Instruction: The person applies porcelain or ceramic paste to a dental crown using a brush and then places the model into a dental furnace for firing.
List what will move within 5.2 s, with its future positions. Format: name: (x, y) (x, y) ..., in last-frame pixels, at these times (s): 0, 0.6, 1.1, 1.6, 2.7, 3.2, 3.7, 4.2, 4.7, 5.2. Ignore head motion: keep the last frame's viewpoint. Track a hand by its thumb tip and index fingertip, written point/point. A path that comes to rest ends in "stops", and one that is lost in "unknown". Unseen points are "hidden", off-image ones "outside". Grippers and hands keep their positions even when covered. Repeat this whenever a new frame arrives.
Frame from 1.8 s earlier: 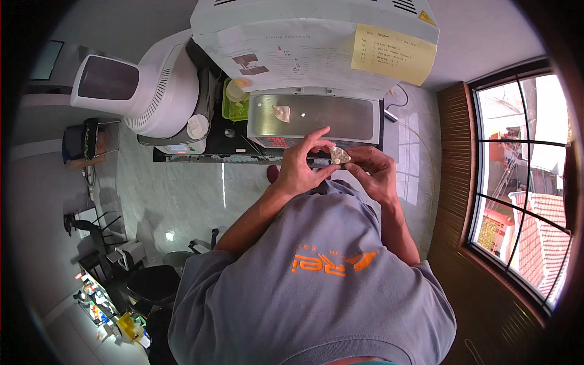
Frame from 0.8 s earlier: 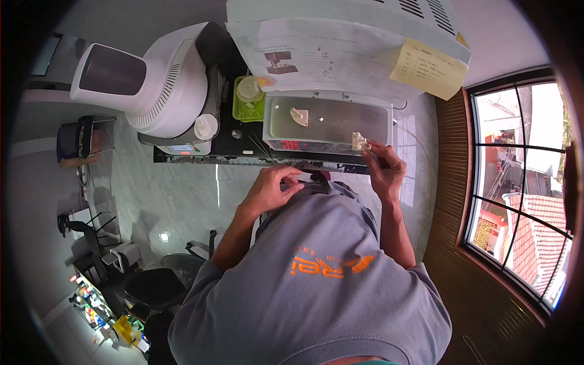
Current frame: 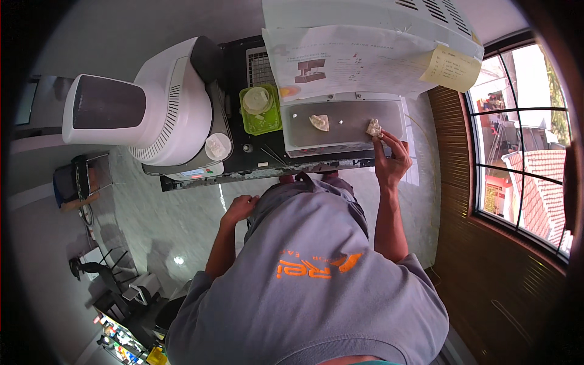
left hand: (257, 196)/(252, 204) (236, 217)/(237, 210) (233, 209)/(233, 212) (235, 210)/(234, 211) (235, 205)/(229, 206) (238, 213)/(238, 212) (235, 211)/(234, 209) stops
right hand: (376, 139)/(380, 132) (356, 142)/(362, 136) (327, 135)/(341, 123) (326, 131)/(342, 114) (324, 130)/(342, 106) (335, 134)/(351, 111) (327, 132)/(345, 107) (326, 132)/(347, 106) (323, 140)/(346, 115) (323, 141)/(345, 115)

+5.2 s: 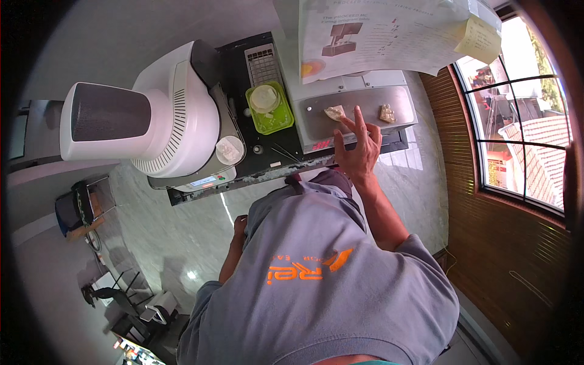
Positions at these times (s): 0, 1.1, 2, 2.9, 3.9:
right hand: (337, 132)/(358, 104) (340, 125)/(364, 100) (338, 123)/(359, 97) (339, 117)/(357, 92) (348, 145)/(353, 142)

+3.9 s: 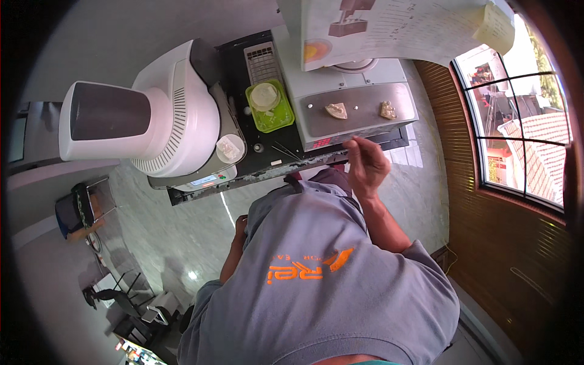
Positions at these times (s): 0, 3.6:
small firing tray with dental crowns: (388, 110) (364, 46)
right hand: (349, 142)/(353, 139) (357, 47)/(363, 43)

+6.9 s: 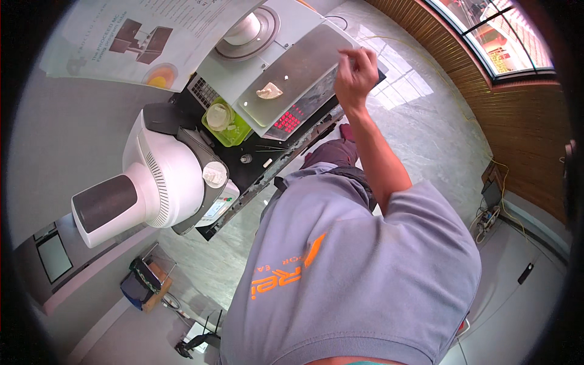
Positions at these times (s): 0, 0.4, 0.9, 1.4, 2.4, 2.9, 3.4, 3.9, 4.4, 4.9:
right hand: (340, 59)/(338, 50) (320, 124)/(319, 108) (314, 128)/(314, 109) (318, 156)/(314, 148) (357, 191)/(353, 186) (284, 234)/(283, 230) (185, 291)/(198, 301) (190, 320)/(200, 319) (199, 345)/(208, 342) (197, 348)/(205, 348)

